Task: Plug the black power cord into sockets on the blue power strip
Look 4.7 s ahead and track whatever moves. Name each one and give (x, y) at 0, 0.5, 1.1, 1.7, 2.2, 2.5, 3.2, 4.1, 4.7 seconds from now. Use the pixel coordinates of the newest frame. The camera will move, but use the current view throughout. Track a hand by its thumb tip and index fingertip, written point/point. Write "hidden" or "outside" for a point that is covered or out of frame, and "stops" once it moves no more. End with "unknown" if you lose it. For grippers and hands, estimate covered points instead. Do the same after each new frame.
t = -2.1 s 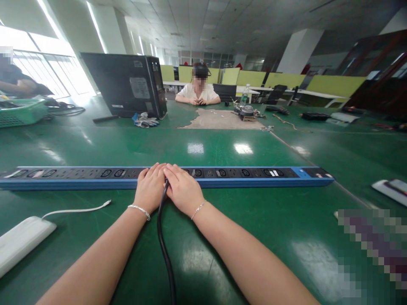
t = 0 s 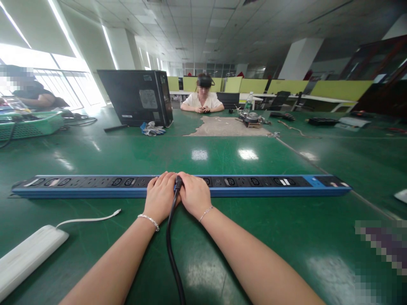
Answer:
black power cord with plug: (169, 235) (168, 234) (169, 235) (224, 225) (241, 233) (231, 233) (225, 237) (223, 237) (223, 240)
right hand: (181, 183)/(177, 176) (180, 183)/(177, 176) (182, 180)/(178, 174) (208, 163)/(206, 161) (222, 176)/(219, 173) (217, 177)/(216, 171) (216, 177)/(215, 173) (216, 182)/(215, 174) (216, 182)/(216, 174)

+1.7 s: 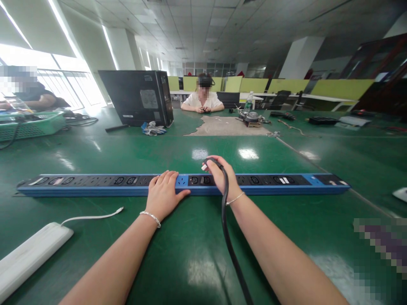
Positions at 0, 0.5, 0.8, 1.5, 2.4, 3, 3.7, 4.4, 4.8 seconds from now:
black power cord with plug: (225, 223) (241, 231) (231, 230) (225, 234) (223, 234) (224, 237) stops
right hand: (209, 162)/(207, 161) (222, 175)/(220, 172) (217, 176)/(216, 170) (216, 176)/(216, 172) (216, 181)/(216, 173) stops

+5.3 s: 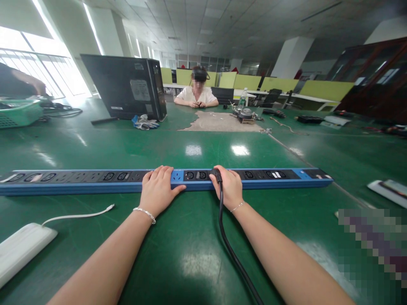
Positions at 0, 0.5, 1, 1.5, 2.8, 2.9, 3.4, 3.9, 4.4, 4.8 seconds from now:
black power cord with plug: (222, 229) (248, 225) (286, 223) (287, 226) (285, 229) (281, 231) (278, 231) (278, 236) (280, 238) (286, 240)
right hand: (211, 175)/(213, 169) (233, 163)/(232, 160) (271, 157)/(260, 158) (268, 164)/(263, 165) (263, 169)/(258, 167) (262, 170)/(257, 167) (261, 172)/(257, 166) (272, 176)/(263, 167) (269, 172)/(263, 169) (266, 175)/(264, 168)

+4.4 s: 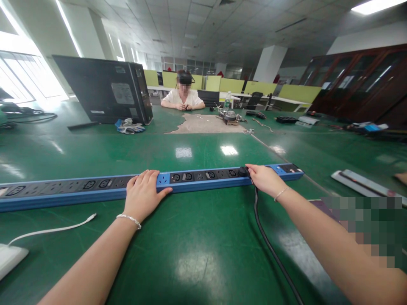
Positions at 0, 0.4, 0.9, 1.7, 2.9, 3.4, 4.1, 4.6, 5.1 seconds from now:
black power cord with plug: (261, 229) (265, 230) (263, 231) (264, 233) (262, 230) (278, 229) (298, 227) (302, 228) (303, 229)

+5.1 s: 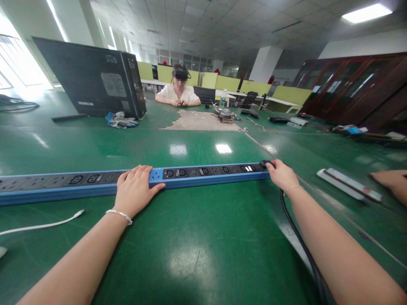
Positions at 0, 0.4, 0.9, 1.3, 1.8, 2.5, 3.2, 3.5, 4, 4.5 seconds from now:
black power cord with plug: (291, 223) (293, 224) (301, 223) (308, 222) (304, 224) (299, 226) (321, 221) (318, 220) (335, 231) (321, 225)

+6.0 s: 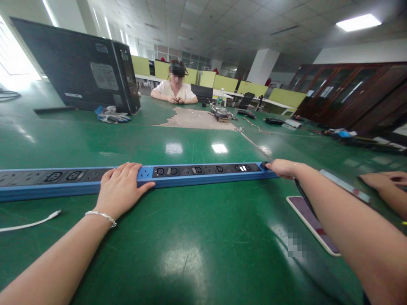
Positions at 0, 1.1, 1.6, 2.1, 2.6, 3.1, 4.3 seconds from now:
black power cord with plug: (310, 206) (300, 212) (301, 220) (314, 225) (305, 222) stops
right hand: (263, 164)/(272, 175) (262, 165)/(266, 170) (266, 168)/(270, 171) (277, 162)/(276, 170) (265, 161)/(267, 171) (260, 162)/(263, 170) (262, 163)/(265, 174)

